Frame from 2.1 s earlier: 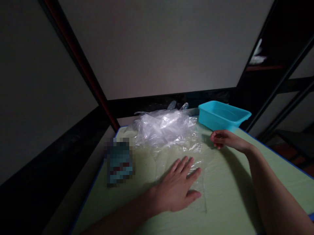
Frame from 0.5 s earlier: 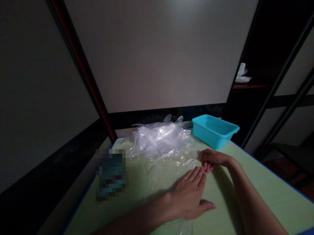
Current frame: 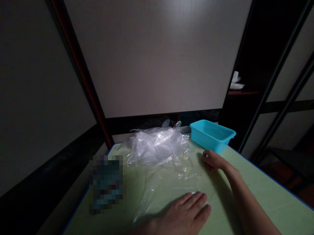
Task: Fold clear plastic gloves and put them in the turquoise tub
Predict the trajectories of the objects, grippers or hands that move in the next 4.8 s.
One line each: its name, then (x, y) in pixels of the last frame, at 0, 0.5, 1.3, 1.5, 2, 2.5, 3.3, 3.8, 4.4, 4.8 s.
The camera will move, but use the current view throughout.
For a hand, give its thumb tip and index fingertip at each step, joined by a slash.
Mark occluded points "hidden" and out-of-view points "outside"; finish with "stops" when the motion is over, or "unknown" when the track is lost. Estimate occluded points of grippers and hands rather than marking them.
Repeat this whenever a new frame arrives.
clear plastic glove: (175, 195) (179, 197) (179, 198) (180, 196) (188, 197) (188, 198) (188, 198) (188, 198) (190, 198) (191, 200)
left hand: (208, 233)/(210, 209) outside/(215, 232) outside outside/(215, 229) (198, 232)/(203, 206) outside/(206, 209) outside/(206, 210) outside/(204, 208) outside/(210, 221) outside/(212, 222)
right hand: (197, 161)/(197, 159) (196, 164)/(196, 167) (195, 167)/(196, 162) (196, 164)/(196, 161) (197, 160)/(193, 162) (196, 161)/(196, 159) (194, 167)/(194, 154) (194, 166)/(195, 154) (192, 169)/(189, 158) (196, 167)/(195, 153)

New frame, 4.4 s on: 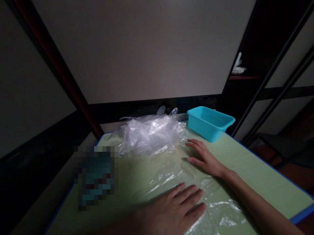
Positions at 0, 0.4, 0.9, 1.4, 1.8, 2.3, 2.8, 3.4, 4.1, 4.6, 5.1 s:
clear plastic glove: (186, 187) (187, 187) (188, 188) (188, 186) (189, 188) (188, 191) (188, 192) (187, 196) (189, 199) (184, 193) (184, 192)
left hand: (196, 229)/(208, 208) (197, 231)/(210, 209) outside/(210, 204) (192, 225)/(192, 180) (194, 229)/(195, 183) (200, 234)/(197, 186) outside/(199, 189) (178, 190)/(178, 167) (145, 208)/(146, 181) (142, 215)/(151, 191) (144, 213)/(150, 191)
right hand: (189, 158)/(186, 146) (193, 155)/(191, 141) (192, 154)/(191, 141) (190, 155)/(191, 142) (193, 150)/(194, 139) (180, 175)/(169, 161) (180, 178)/(171, 159) (179, 175)/(171, 159) (180, 175)/(171, 159) (182, 167)/(174, 160) (181, 170)/(174, 161)

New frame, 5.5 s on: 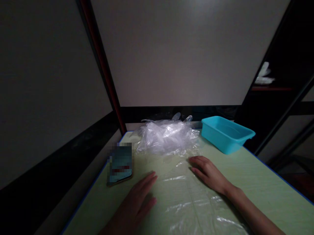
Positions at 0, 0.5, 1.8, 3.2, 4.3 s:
clear plastic glove: (191, 195) (190, 201) (169, 191) (171, 203) (175, 204)
left hand: (150, 195)/(157, 178) (158, 172)/(157, 166) (144, 218)/(146, 210) (151, 222)/(156, 213) (149, 226)/(160, 206)
right hand: (192, 168)/(188, 162) (185, 157)/(184, 152) outside (198, 193)/(183, 190) (175, 184)/(173, 163)

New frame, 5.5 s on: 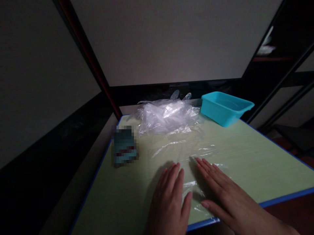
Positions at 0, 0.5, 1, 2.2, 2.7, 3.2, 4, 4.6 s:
clear plastic glove: (184, 172) (185, 173) (184, 173) (182, 165) (181, 164) (182, 165) (185, 166) (185, 167)
left hand: (184, 191)/(184, 170) (216, 220)/(198, 176) (159, 195)/(159, 168) (158, 202)/(162, 184) (158, 199)/(160, 180) (158, 198)/(163, 182) (195, 228)/(183, 179) (181, 221)/(175, 180)
right hand: (203, 202)/(198, 166) (204, 202)/(202, 168) (205, 202)/(203, 168) (208, 177)/(205, 181) (201, 165)/(197, 157) (206, 181)/(197, 167) (199, 195)/(189, 169) (205, 195)/(197, 167)

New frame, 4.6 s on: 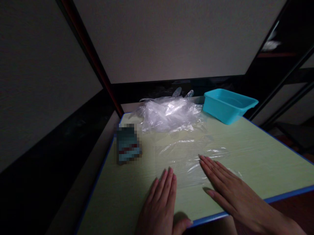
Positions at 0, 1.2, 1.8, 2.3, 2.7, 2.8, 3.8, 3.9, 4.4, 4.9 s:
clear plastic glove: (189, 164) (193, 167) (192, 170) (196, 166) (198, 170) stops
left hand: (185, 216)/(179, 177) (187, 182)/(187, 160) (189, 187)/(185, 163) (181, 181)/(182, 160) (179, 144)/(181, 139) (179, 140)/(183, 138) (186, 157)/(192, 147) (193, 162)/(196, 146) (188, 166)/(188, 146) (172, 159)/(174, 139)
right hand: (208, 191)/(201, 164) (217, 214)/(201, 170) (207, 170)/(197, 148) (192, 132)/(191, 129) (202, 136)/(201, 142) (204, 136)/(202, 148) (200, 142)/(208, 159) stops

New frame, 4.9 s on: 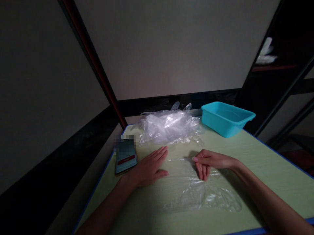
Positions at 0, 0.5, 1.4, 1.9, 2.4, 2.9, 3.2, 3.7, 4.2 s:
clear plastic glove: (190, 187) (191, 187) (191, 186) (192, 187) (193, 193) (200, 194) stops
left hand: (167, 172)/(170, 152) (178, 184)/(186, 165) (180, 188)/(187, 164) (177, 182)/(189, 174) (186, 192)/(197, 186) (204, 224)/(213, 212) (173, 164)/(182, 156) (166, 160)/(172, 149) (168, 160)/(173, 151)
right hand: (192, 159)/(201, 177) (197, 142)/(200, 155) (200, 140)/(200, 150) (197, 149)/(200, 159) (191, 153)/(195, 161) (177, 171)/(178, 175) (196, 140)/(197, 148) (196, 139)/(197, 145) (199, 136)/(203, 141)

